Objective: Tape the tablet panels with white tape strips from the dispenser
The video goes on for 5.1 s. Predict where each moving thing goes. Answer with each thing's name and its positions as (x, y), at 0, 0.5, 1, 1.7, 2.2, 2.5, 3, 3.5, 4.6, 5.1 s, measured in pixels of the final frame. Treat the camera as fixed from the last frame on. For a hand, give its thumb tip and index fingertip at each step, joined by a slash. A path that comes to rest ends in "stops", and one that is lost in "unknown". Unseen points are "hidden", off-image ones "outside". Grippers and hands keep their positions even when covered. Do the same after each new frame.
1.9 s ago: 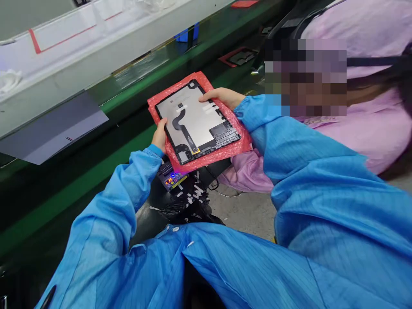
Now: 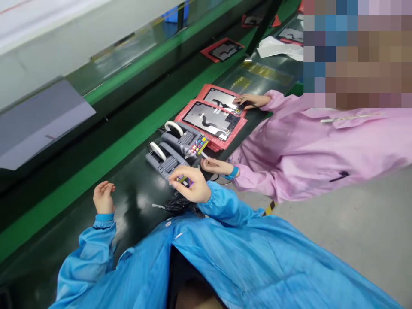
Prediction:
white tape strip: hidden hidden hidden (185, 181) (184, 181) (201, 184) (166, 211) (135, 215) hidden hidden
left hand: (112, 183)/(106, 183) (98, 216)/(95, 216) (100, 216)/(98, 217) (100, 219)/(96, 218) (99, 221)/(96, 220) (99, 222)/(96, 220) (99, 223)/(96, 221) (98, 227)/(97, 223) (165, 117)/(165, 119) (173, 110)/(172, 112)

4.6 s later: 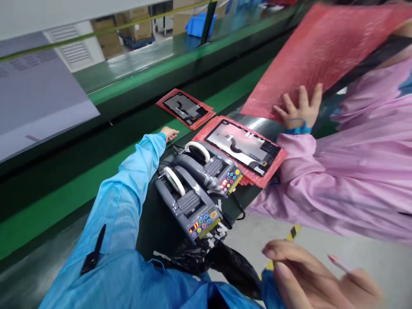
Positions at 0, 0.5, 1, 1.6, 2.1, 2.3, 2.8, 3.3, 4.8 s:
tablet panel on red bubble wrap: (185, 107) (182, 108) (170, 108) (98, 207) (96, 291) (99, 279) stops
tablet panel on red bubble wrap: hidden hidden hidden (117, 235) outside hidden hidden hidden hidden
white tape strip: hidden hidden (321, 239) outside (107, 256) (102, 253) (101, 248) (103, 247) hidden
left hand: (180, 131)/(179, 134) (189, 124)/(188, 126) (166, 118)/(162, 119) (97, 224)/(89, 225) outside (86, 296)/(86, 282) (99, 290)/(103, 264) (97, 292)/(97, 265) (134, 291)/(135, 271)

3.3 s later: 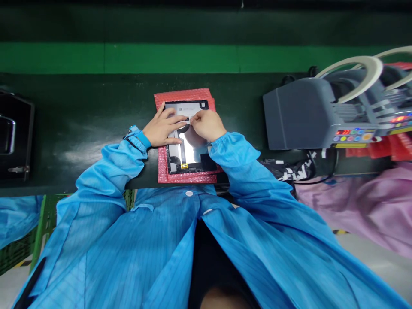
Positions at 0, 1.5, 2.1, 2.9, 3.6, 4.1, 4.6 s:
white tape strip: hidden (340, 151) (272, 149) (215, 137) (210, 139) (206, 139) (206, 139)
white tape strip: hidden (369, 153) (309, 129) (235, 118) (225, 121) (219, 128) (211, 132)
left hand: (185, 143)/(187, 127) (225, 159)/(218, 151) (257, 145)/(240, 141) (209, 135)/(202, 138) (205, 138)/(198, 141) (208, 123)/(200, 124) (207, 127)/(201, 132)
right hand: (191, 121)/(191, 124) (361, 151)/(350, 159) (269, 149)/(297, 139) (215, 131)/(232, 122) (209, 136)/(223, 127) (218, 130)/(222, 130) (211, 129)/(217, 132)

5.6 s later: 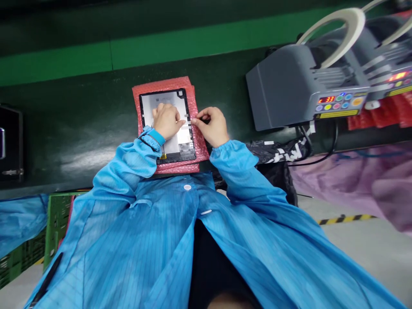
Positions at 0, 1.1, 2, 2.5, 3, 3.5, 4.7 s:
tablet panel on red bubble wrap: (167, 127) (95, 128) (80, 134) stops
white tape strip: hidden (309, 133) (318, 121) (262, 132) (204, 123) (168, 118) hidden
left hand: (184, 121)/(178, 121) (70, 127)/(69, 124) (148, 148)/(145, 150) (145, 146)/(147, 142) (151, 120)/(153, 123) (170, 130)/(167, 121) (190, 119)/(186, 106)
right hand: (192, 121)/(195, 119) (106, 119)/(118, 120) (311, 125)/(312, 128) (264, 128)/(264, 139) unknown

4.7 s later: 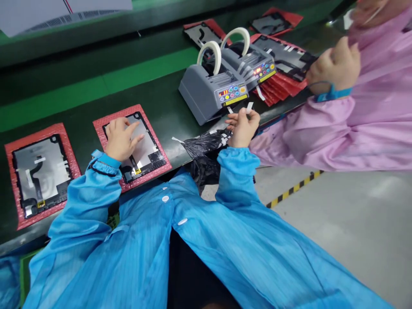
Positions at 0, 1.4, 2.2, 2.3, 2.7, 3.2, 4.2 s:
white tape strip: (230, 111) (154, 138) (155, 142) (155, 142) (63, 164) stops
white tape strip: (249, 107) (159, 119) (155, 122) (157, 122) (150, 136) (150, 136) (61, 161)
left hand: (143, 134)/(139, 124) (148, 139)/(147, 143) (150, 142)/(148, 145) (148, 141)/(146, 142) (148, 133)/(147, 136) (144, 136)/(144, 140) (143, 139)/(140, 138)
right hand: (243, 105)/(242, 113) (152, 135)/(162, 124) (153, 134)/(160, 125) (155, 133)/(162, 124) (151, 143)/(154, 140) (153, 135)/(154, 136) (160, 144)/(153, 140)

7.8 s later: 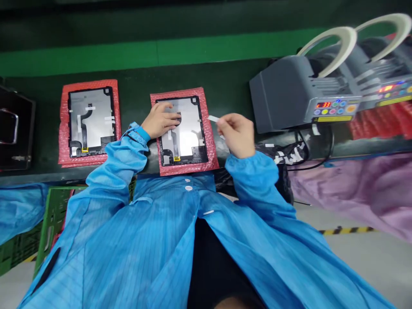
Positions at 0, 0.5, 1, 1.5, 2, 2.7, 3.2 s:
white tape strip: (213, 118) (179, 117) (179, 117) hidden hidden hidden hidden
white tape strip: (315, 130) (315, 130) (315, 130) (310, 129) (337, 132) (361, 124) (249, 105)
white tape strip: hidden hidden hidden hidden hidden (303, 128) (216, 124)
left hand: (176, 127)/(179, 125) (176, 127)/(181, 126) (176, 126)/(181, 122) (180, 123)/(182, 116) (198, 133)/(203, 128) (219, 129)/(219, 125) (215, 122)/(204, 128)
right hand: (216, 120)/(218, 126) (183, 116)/(183, 120) (181, 116)/(184, 117) (319, 126)/(290, 140) (336, 138)/(325, 140) (299, 133)/(340, 133) (222, 126)/(239, 111)

